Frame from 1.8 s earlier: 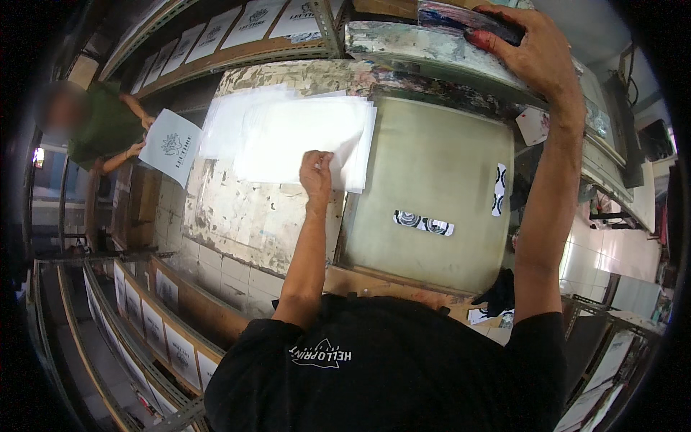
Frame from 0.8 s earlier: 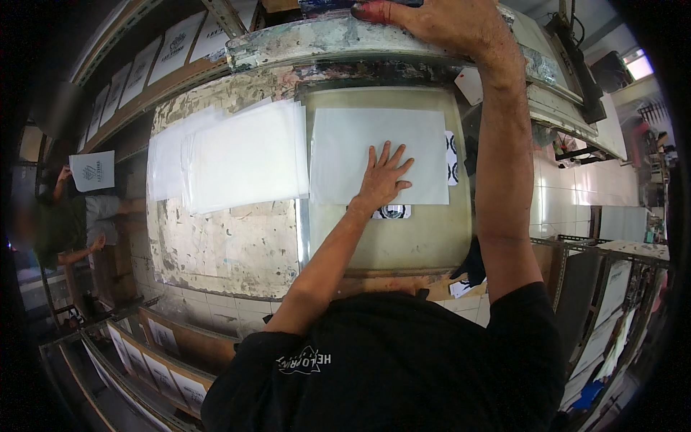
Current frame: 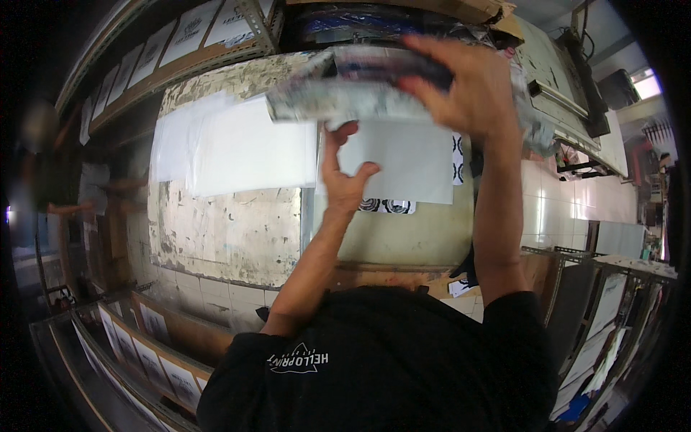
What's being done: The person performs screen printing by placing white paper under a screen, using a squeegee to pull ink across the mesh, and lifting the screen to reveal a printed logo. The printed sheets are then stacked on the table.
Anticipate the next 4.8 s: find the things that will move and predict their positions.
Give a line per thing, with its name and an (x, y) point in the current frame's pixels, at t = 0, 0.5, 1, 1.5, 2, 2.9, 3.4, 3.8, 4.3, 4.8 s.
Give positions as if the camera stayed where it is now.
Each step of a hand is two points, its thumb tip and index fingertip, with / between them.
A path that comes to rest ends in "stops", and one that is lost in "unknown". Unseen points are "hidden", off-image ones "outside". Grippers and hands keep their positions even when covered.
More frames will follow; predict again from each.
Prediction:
paint-stained screen printing frame: (399, 86) (392, 137) (387, 141) (389, 139) (401, 98) (402, 25) (395, 23) (395, 23) (399, 25) (408, 29)
ink-stained squeegee: (391, 65) (395, 188) (399, 79) (399, 108) (406, 109) outside outside outside outside outside
white paper sheet: (389, 162) (389, 162) (389, 162) (389, 162) (389, 162) (327, 134) (226, 167) stops
white paper sheet: hidden hidden hidden hidden hidden hidden hidden (264, 142) (292, 145) (383, 145)
left hand: (382, 168)/(340, 123) (348, 225)/(319, 195) (350, 230)/(323, 199) (351, 228)/(320, 199) (330, 164)/(284, 135) (258, 170)/(259, 170) (268, 173)/(257, 167) (292, 166)/(287, 166) (328, 167)/(320, 156) (405, 174)/(409, 154)
right hand: (405, 83)/(404, 42) (391, 200)/(380, 170) (394, 90)/(388, 63) (396, 112)/(383, 95) (408, 140)/(406, 87) (395, 1)/outside (398, 3)/outside (401, 2)/outside (405, 5)/outside (393, 3)/outside

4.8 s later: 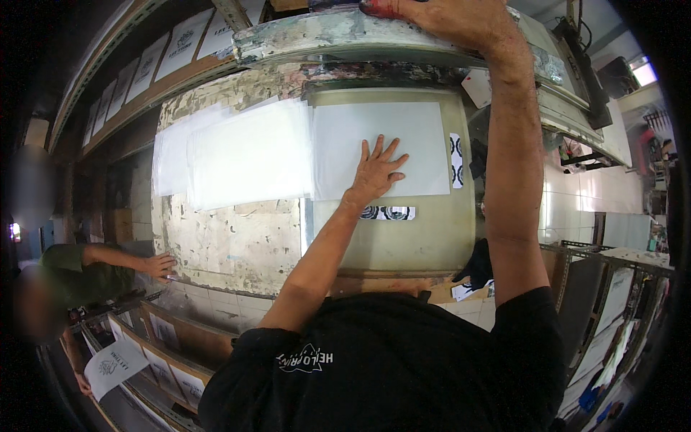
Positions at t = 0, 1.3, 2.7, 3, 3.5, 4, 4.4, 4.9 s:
paint-stained screen printing frame: (389, 35) (389, 141) (398, 140) (398, 133) (397, 132) (394, 128) (397, 132) (399, 132)
ink-stained squeegee: (367, 4) (388, 194) (382, 57) stops
dark cloth rag: (476, 265) (476, 265) (479, 254) (451, 229) hidden hidden hidden hidden
left hand: (403, 178)/(406, 157) (346, 232)/(316, 204) (315, 206)/(292, 188) (320, 207)/(291, 185) (332, 216)/(299, 191) (333, 213)/(291, 181) (327, 209)/(298, 188) (330, 211)/(300, 189)
right hand: (369, 9)/outside (390, 207)/(376, 177) (475, 264)/(484, 247) (462, 221)/(457, 204) (460, 179)/(442, 163) (419, 139)/(406, 130) (424, 143)/(412, 135) (444, 161)/(433, 151)

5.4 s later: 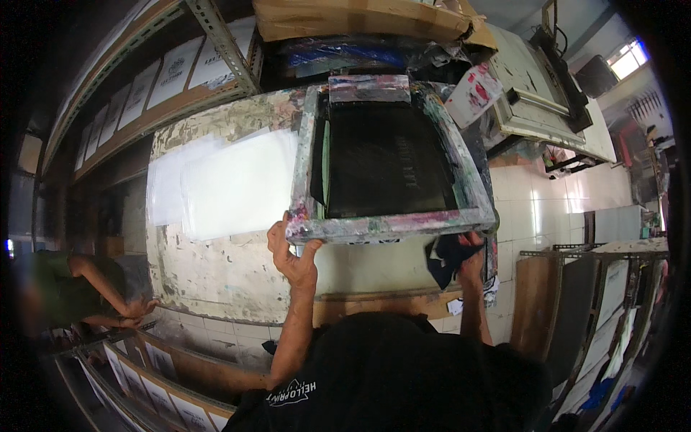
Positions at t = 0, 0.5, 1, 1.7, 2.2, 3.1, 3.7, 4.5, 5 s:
paint-stained screen printing frame: (387, 160) (387, 132) (387, 110) (377, 107) (374, 108) (382, 112) (377, 130) (374, 170) (375, 170)
ink-stained squeegee: (369, 89) (369, 89) (369, 89) (369, 89) (369, 89) (369, 89) (369, 89) (364, 89) (377, 186)
dark cloth rag: (448, 257) (464, 278) stops
white paper sheet: hidden (377, 200) (377, 184) (206, 225) (189, 264) (189, 264) (189, 264) (189, 264) hidden
white paper sheet: hidden hidden hidden hidden (245, 188) (372, 177) (375, 199) stops
left hand: (320, 235)/(294, 219) (293, 174)/(269, 156) (319, 216)/(312, 218) (173, 269)/(169, 270) (284, 210)/(278, 208) (394, 203)/(393, 179) (376, 213)/(342, 176) (349, 261)/(314, 236) (350, 259)/(312, 232)
right hand: (462, 239)/(460, 229) (483, 209)/(523, 187) (459, 132)/(504, 95) (458, 130)/(507, 95) (461, 130)/(510, 95) (457, 139)/(507, 101) (466, 174)/(502, 134) (373, 95)/(364, 76) (392, 186)/(378, 174)

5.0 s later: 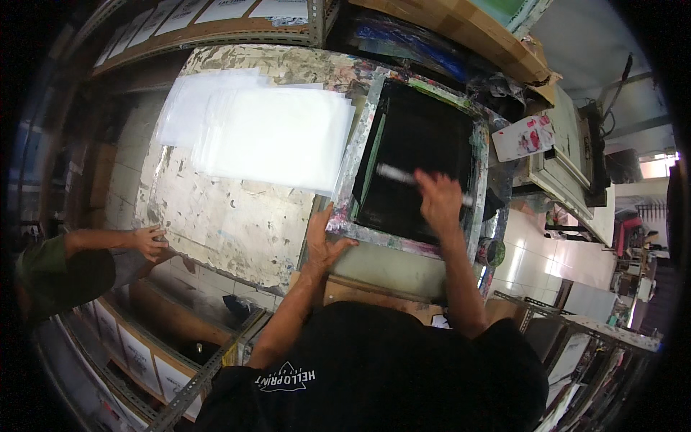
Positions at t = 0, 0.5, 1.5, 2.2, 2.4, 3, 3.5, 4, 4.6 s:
paint-stained screen printing frame: (416, 167) (418, 167) (420, 165) (487, 103) (484, 98) (470, 83) (465, 78) (475, 84) (489, 97)
ink-stained squeegee: (424, 185) (411, 218) (428, 192) (506, 80) (502, 73) (503, 66) stops
white paper sheet: (438, 199) (438, 199) (438, 199) (438, 199) (429, 190) (314, 165) (194, 200) stops
white paper sheet: hidden hidden hidden hidden hidden hidden (285, 136) (329, 154) (409, 174)
left hand: (359, 244)/(332, 205) (356, 239)/(334, 201) (359, 241)/(331, 207) (343, 196)/(325, 185) (344, 197)/(332, 195) (231, 181)/(230, 184) (326, 179)/(319, 172) (360, 192)/(356, 176) (429, 215)/(437, 195)
right hand: (426, 189)/(419, 172) (410, 230)/(401, 194) (428, 195)/(420, 176) (502, 93)/(516, 67) (503, 88)/(520, 60) (506, 85)/(518, 52) (506, 85)/(511, 52) (505, 86)/(518, 55) (505, 84)/(518, 59)

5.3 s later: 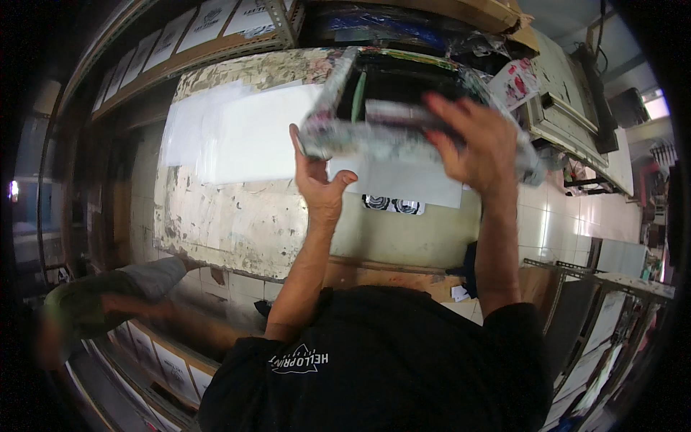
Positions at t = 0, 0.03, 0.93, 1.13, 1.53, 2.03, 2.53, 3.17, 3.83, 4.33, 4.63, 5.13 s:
paint-stained screen printing frame: (410, 108) (413, 116) (399, 146) (398, 139) (407, 131) (425, 48) (424, 30) (405, 32) (409, 26) (420, 33) (426, 32) (422, 35)
ink-stained squeegee: (416, 117) (413, 132) (409, 87) (411, 85) (419, 177) (423, 17) (447, 9) outside outside outside outside (420, 3)
white paper sheet: (399, 178) (399, 178) (399, 178) (399, 178) (399, 178) (399, 178) (394, 141) (225, 181) stops
white paper sheet: hidden hidden hidden hidden hidden hidden hidden hidden (264, 137) (332, 155) (386, 144) (395, 153)
left hand: (361, 173)/(313, 132) (356, 177)/(312, 137) (352, 227)/(330, 198) (352, 224)/(328, 196) (346, 213)/(320, 190) (335, 167)/(315, 156) (321, 166)/(320, 168) (246, 175)/(234, 171) (310, 160)/(306, 161) (367, 177)/(363, 162) (420, 175)/(423, 152) (434, 196)/(440, 171)
right hand: (427, 135)/(427, 100) (426, 147)/(425, 116) (409, 98)/(401, 71) (411, 93)/(399, 74) (415, 182)/(401, 159) (431, 40)/outside (428, 9)/outside (443, 17)/outside (438, 14)/outside (435, 15)/outside (429, 12)/outside (429, 14)/outside

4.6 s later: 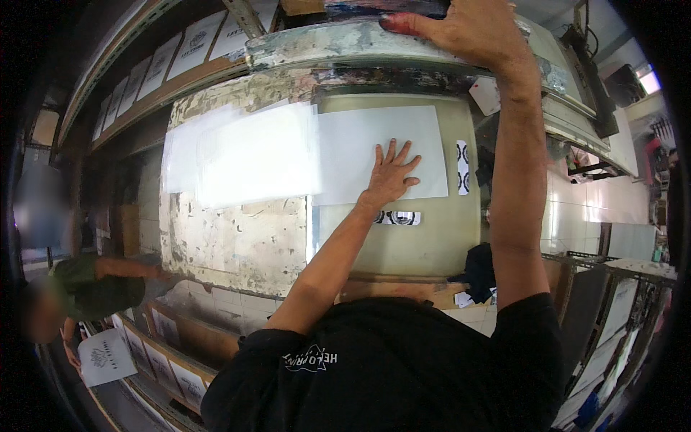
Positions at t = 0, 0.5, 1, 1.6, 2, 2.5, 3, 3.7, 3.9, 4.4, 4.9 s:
paint-stained screen printing frame: (394, 43) (390, 47) (392, 135) (393, 151) (388, 154) (392, 142) (402, 74) (389, 59) (384, 59) (395, 53) (401, 52)
ink-stained squeegee: (383, 9) (385, 13) (388, 174) (401, 135) (402, 91) (404, 194) (387, 43) (399, 27) (393, 27) (391, 23) (385, 18)
white paper sheet: (380, 154) (390, 163) hidden hidden hidden hidden (393, 159) (276, 172) (239, 198) stops
left hand: (416, 183)/(418, 160) (432, 204)/(436, 178) (351, 214)/(321, 187) (354, 240)/(327, 213) (356, 239)/(326, 211) (349, 214)/(313, 192) (348, 197)/(336, 192) (225, 216)/(222, 217) (227, 207)/(213, 211) (310, 178)/(302, 177) (307, 178)/(299, 177)
right hand: (392, 22)/outside (393, 24)/outside (404, 183)/(395, 156) (403, 147)/(392, 117) (401, 98)/(389, 80) (404, 201)/(394, 173) (398, 64)/(405, 27) (404, 43)/(412, 9) (400, 44)/(413, 9) (394, 37)/(408, 1) (388, 30)/outside

